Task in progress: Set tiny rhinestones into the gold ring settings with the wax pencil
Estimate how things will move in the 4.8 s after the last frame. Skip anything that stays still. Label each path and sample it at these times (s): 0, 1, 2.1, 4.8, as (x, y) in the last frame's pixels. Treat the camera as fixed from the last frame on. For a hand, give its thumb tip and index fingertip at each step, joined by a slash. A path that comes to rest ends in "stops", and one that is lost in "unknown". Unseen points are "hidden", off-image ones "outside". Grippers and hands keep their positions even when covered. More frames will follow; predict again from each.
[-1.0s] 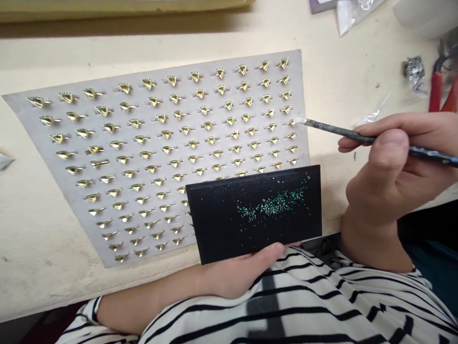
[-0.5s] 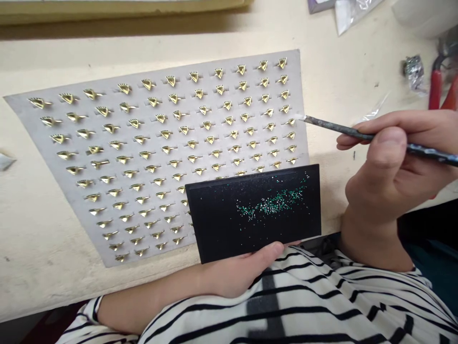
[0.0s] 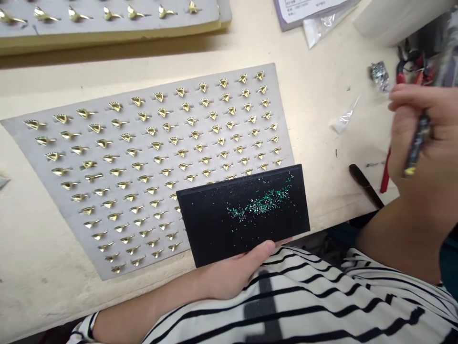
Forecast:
dark wax pencil with white tip: (424, 122) (337, 128) (322, 130) hidden
small white plastic glue cone: (344, 121) (336, 119) (317, 123) (310, 100)
right hand: (387, 123)/(381, 98) (315, 131)/(312, 132) (302, 134)/(300, 135) unknown

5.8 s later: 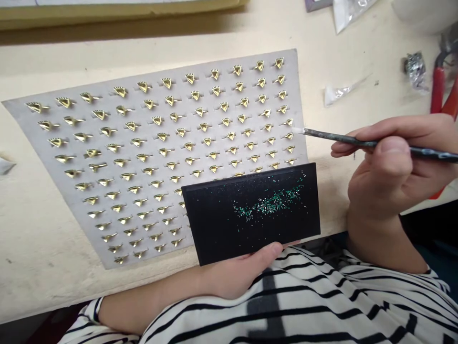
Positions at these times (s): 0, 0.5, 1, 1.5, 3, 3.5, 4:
dark wax pencil with white tip: (386, 147) (390, 144) (389, 136) (388, 136) hidden hidden (391, 143)
left hand: (283, 241)/(305, 234) (282, 242)/(305, 236) (282, 242)/(303, 240) (283, 242)/(301, 238) (279, 241)/(299, 255) (280, 240)/(297, 239) (285, 241)/(304, 232)
right hand: (392, 134)/(360, 133) (397, 129)/(358, 129) (391, 124)/(362, 119) (394, 123)/(364, 118) unknown

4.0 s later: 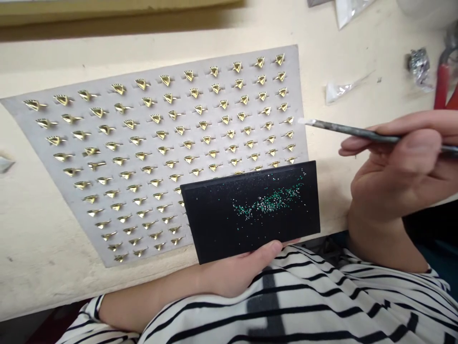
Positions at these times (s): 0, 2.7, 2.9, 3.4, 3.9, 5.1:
dark wax pencil with white tip: (394, 140) (379, 154) (375, 142) (365, 152) (366, 148) (364, 144)
left hand: (285, 240)/(304, 231) (282, 239)/(304, 235) (282, 240)/(303, 241) (282, 240)/(301, 242) (282, 240)/(301, 245) (282, 241)/(303, 241)
right hand: (431, 126)/(385, 118) (392, 144)/(364, 131) (360, 134)/(343, 113) (339, 139)/(314, 128) (342, 138)/(320, 122) (342, 134)/(321, 118)

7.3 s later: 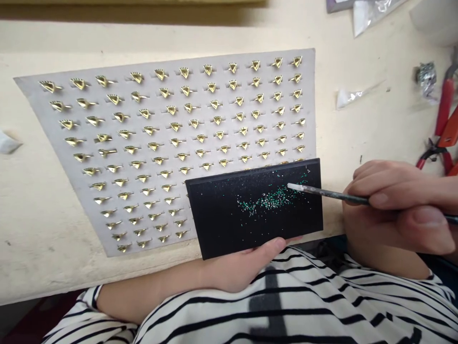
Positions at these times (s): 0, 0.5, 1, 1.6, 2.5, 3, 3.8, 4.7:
dark wax pencil with white tip: hidden hidden hidden (385, 155) (378, 156) (376, 159) (371, 162) (381, 155)

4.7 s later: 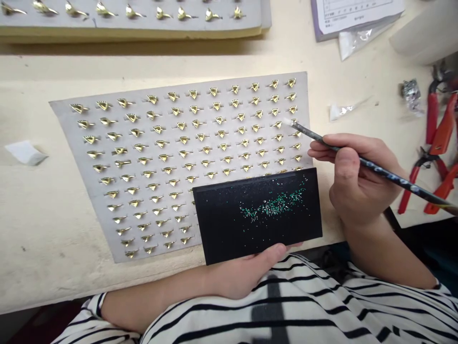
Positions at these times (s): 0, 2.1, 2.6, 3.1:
dark wax pencil with white tip: (369, 164) (373, 210) (393, 161) (398, 166)
left hand: (287, 243)/(308, 241) (286, 243)/(304, 242) (287, 244)/(307, 240) (292, 251)/(311, 253)
right hand: (340, 153)/(332, 138) (383, 212)/(350, 216) (402, 150)/(369, 148) (421, 150)/(371, 158)

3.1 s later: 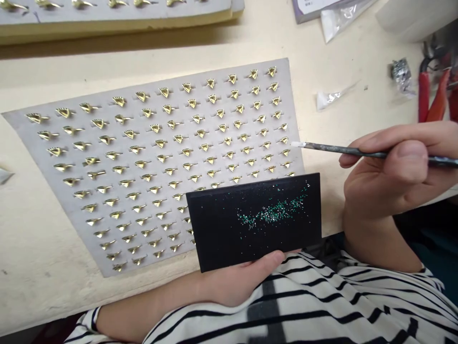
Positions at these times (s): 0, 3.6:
dark wax pencil with white tip: (386, 156) (376, 176)
right hand: (410, 137)/(359, 148) (404, 164)/(349, 162)

